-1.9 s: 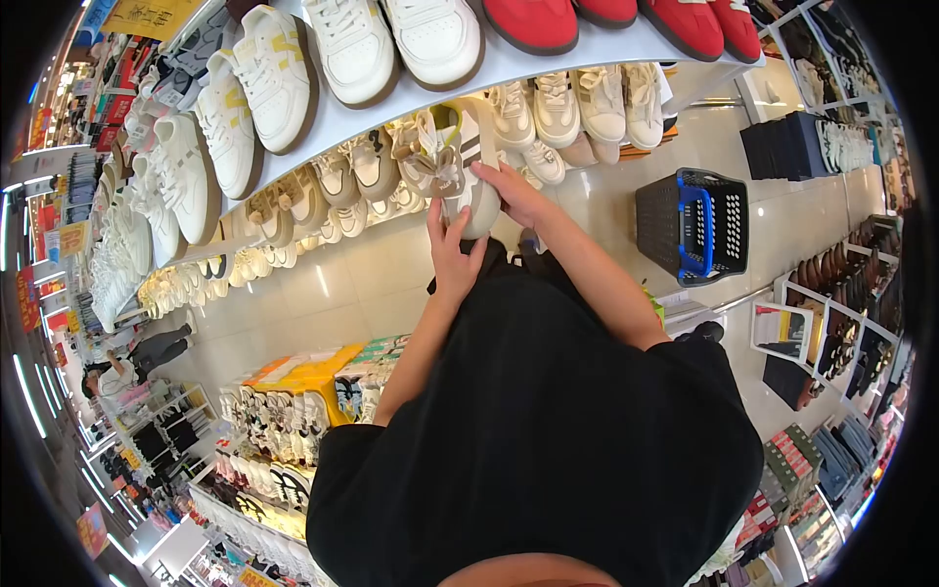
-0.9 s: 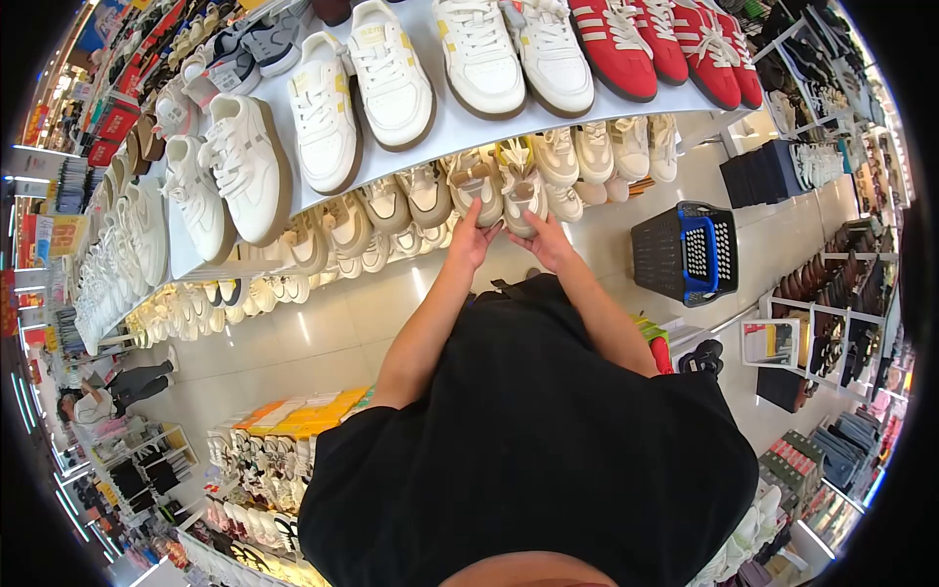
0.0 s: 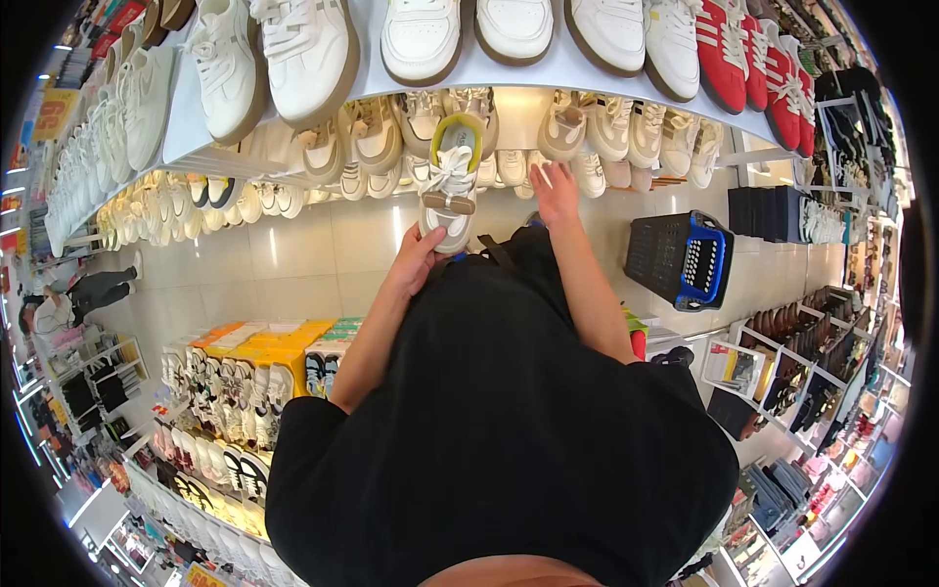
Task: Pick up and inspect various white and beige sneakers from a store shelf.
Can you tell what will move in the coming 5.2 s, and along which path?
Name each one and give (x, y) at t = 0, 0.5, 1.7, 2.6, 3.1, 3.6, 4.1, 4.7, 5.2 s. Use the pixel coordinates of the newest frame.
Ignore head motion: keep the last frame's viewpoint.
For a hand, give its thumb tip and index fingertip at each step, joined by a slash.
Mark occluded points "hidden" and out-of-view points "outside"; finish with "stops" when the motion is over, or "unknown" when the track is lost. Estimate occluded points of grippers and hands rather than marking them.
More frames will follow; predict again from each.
beige sneaker with brown strap: (452, 183) (471, 222) (458, 262) (506, 187) (536, 142) (519, 135) stops
left hand: (444, 228)/(450, 218) (441, 251)/(433, 245) (403, 213)/(453, 214) (525, 255)/(565, 242) (521, 194)/(509, 172) (516, 144)/(524, 144) (531, 153)/(514, 147) stops
right hand: (550, 165)/(551, 157) (507, 184)/(502, 164) (457, 286)/(467, 247) (551, 181)/(513, 186) (561, 134)/(536, 132) (541, 121)/(526, 123) (545, 176)/(547, 164) (561, 137)/(544, 140) (569, 139)/(556, 142)

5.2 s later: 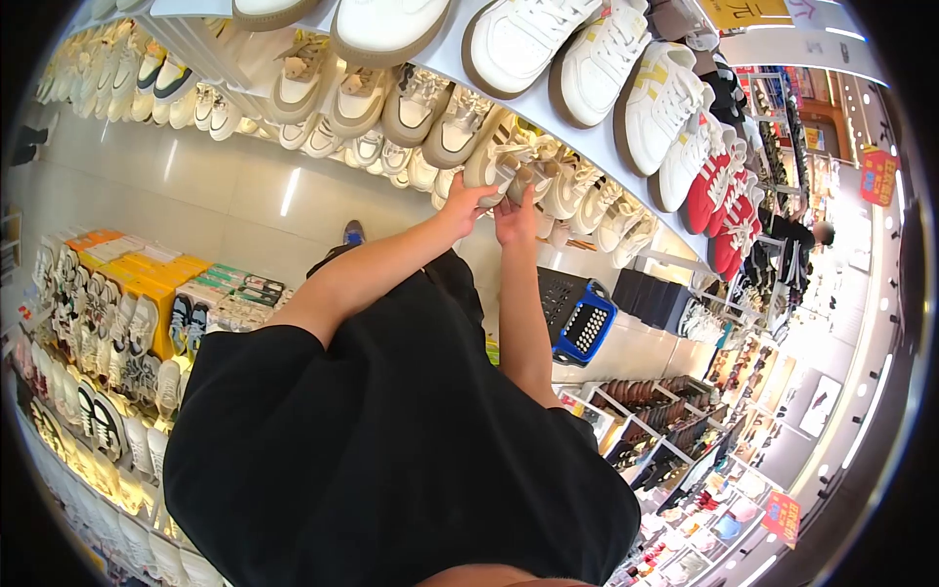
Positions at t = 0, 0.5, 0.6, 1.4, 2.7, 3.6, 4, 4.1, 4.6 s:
beige sneaker with brown strap: (531, 176) (529, 173) (525, 173) (509, 162) stops
white and grey sneaker with black trim: (459, 128) (459, 128) (459, 128) (459, 128) (437, 152) (326, 189) (323, 209) (324, 204) (305, 178)
left hand: (496, 186)/(479, 168) (501, 178)/(484, 162) (503, 178)/(484, 162) (498, 173)/(458, 166) (376, 185)/(380, 178) (281, 219)/(310, 170) (282, 227)/(298, 165) (281, 218)/(293, 160) (260, 152)/(294, 170)
right hand: (533, 186)/(516, 181) (541, 188)/(520, 181) (540, 189)/(520, 182) (517, 195)/(491, 195) (426, 184)/(436, 195) (395, 192)/(411, 166) (385, 193)/(376, 178) (387, 195)/(366, 181) (305, 184)/(379, 160)

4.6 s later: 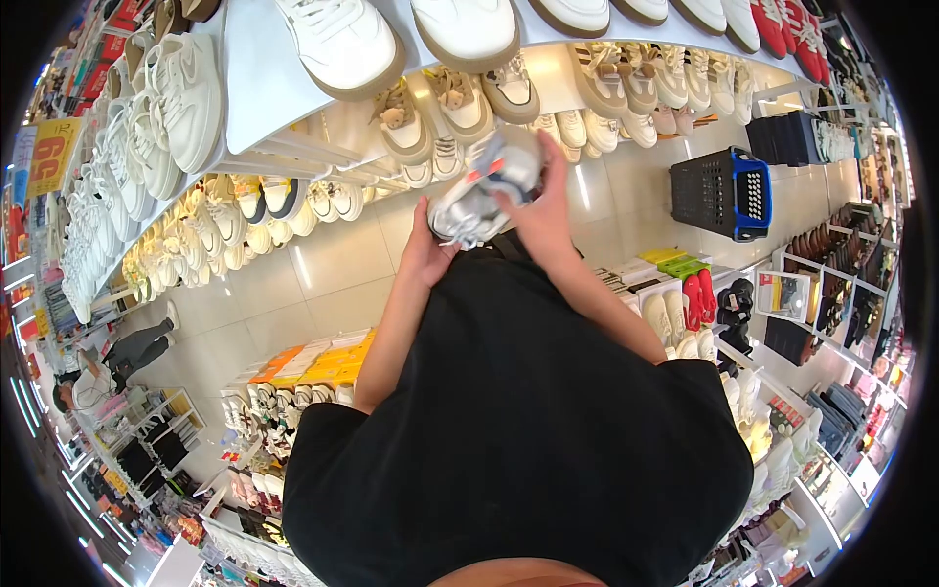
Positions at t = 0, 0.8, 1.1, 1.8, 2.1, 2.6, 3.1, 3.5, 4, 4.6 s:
white and grey sneaker with black trim: (484, 188) (459, 169) (532, 163) (576, 105) (575, 102) (568, 104) (574, 101) (575, 101) (562, 93) (561, 85)
white and grey sneaker with yellow tag: (511, 92) (511, 92) (511, 92) (511, 92) (511, 92) (518, 103) (515, 106) (526, 104) (497, 130) (494, 188)
left hand: (420, 196)/(457, 193) (456, 206)/(392, 147) (557, 231)/(592, 208) (548, 138)/(529, 99) (548, 125)/(529, 95) (533, 108)/(505, 105) (521, 96)/(525, 103) (520, 106)/(526, 101) (492, 178)/(503, 162) (476, 241)/(471, 215)
right hand: (493, 191)/(537, 138) (547, 204)/(551, 167) (591, 168)/(551, 170) (597, 86)/(578, 84) (595, 76)/(574, 76) (571, 89)/(574, 85) (576, 108)/(573, 100) (588, 108)/(571, 104) (574, 107)/(567, 107) (571, 150)/(558, 137)

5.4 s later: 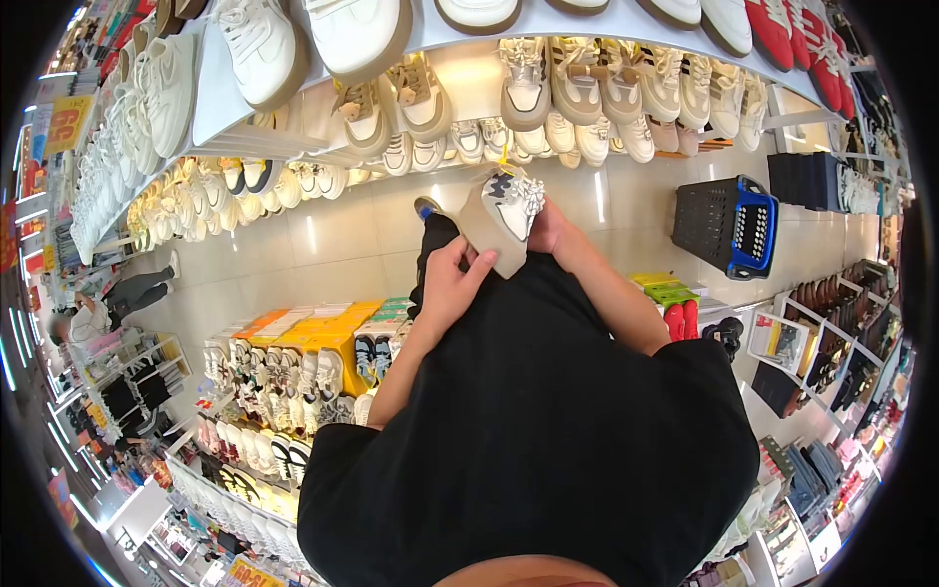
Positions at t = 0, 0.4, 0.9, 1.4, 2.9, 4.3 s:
white and grey sneaker with yellow tag: (499, 217) (503, 199) (451, 232) (424, 186) (472, 100) (479, 85)
left hand: (489, 252)/(478, 254) (442, 219)/(464, 217) (420, 198)/(464, 181) (334, 174)/(379, 156) (453, 132)/(460, 136) (411, 125)/(419, 122)
right hand: (512, 179)/(486, 190) (540, 167)/(536, 161) (489, 242)/(464, 202) (491, 229)/(476, 168) (500, 96)/(467, 96) (480, 128)/(482, 125)

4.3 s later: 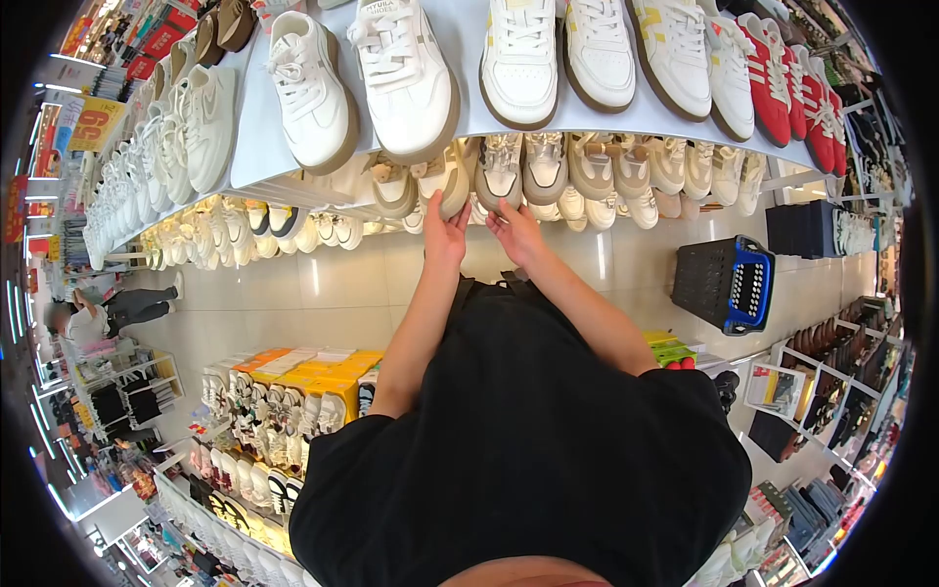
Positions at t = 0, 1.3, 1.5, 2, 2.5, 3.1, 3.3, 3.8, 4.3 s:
beige sneaker with bear charm: (448, 179) (523, 269) (518, 263) (486, 268) (480, 286) (423, 250) (443, 261) (496, 267) (499, 254)
left hand: (438, 193)/(445, 190) (501, 296)/(486, 307) (479, 282)/(475, 295) (445, 271)/(468, 266) (455, 288)/(473, 272) (346, 282)/(339, 255) (434, 296)/(352, 272) (525, 327)/(548, 311) (534, 336)/(545, 306)
right hand: (502, 201)/(503, 197) (537, 239)/(511, 239) (544, 235)/(523, 232) (501, 281)/(520, 221) (494, 300)/(493, 258) (514, 284)/(512, 260) (512, 279)/(494, 278) (529, 245)/(489, 260) (524, 244)/(494, 252)

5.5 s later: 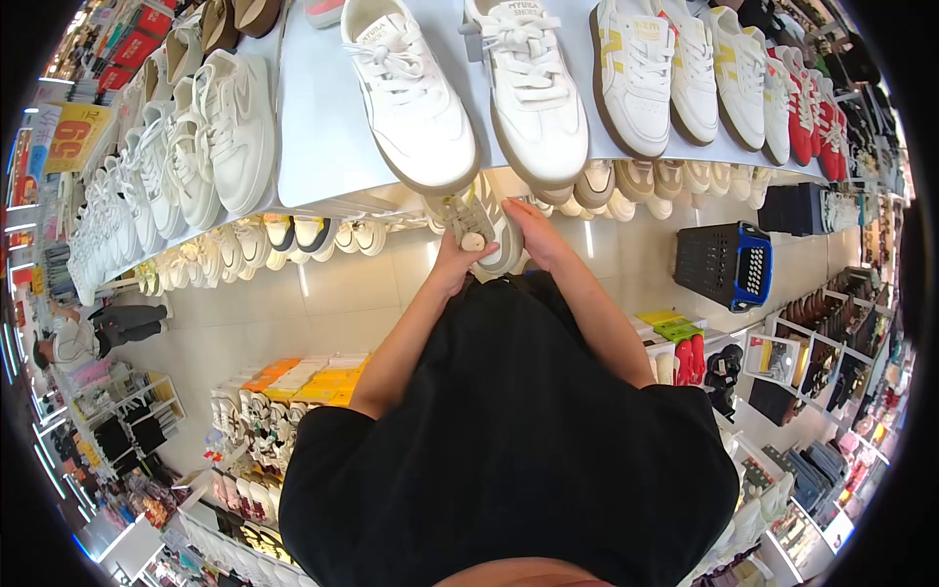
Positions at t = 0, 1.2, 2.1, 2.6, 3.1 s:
beige sneaker with bear charm: (483, 232) (502, 198) (503, 188) stops
beige sneaker with bear charm: (452, 191) (452, 191) (442, 213) (419, 236) (448, 260)
left hand: (497, 246)/(478, 215) (452, 215)/(464, 224) (437, 222)/(454, 222) (418, 273)/(427, 258) (417, 293)/(419, 272)
right hand: (507, 203)/(494, 205) (509, 190)/(514, 180) (509, 208)/(506, 203) (471, 237)/(481, 212) (492, 238)/(493, 214)

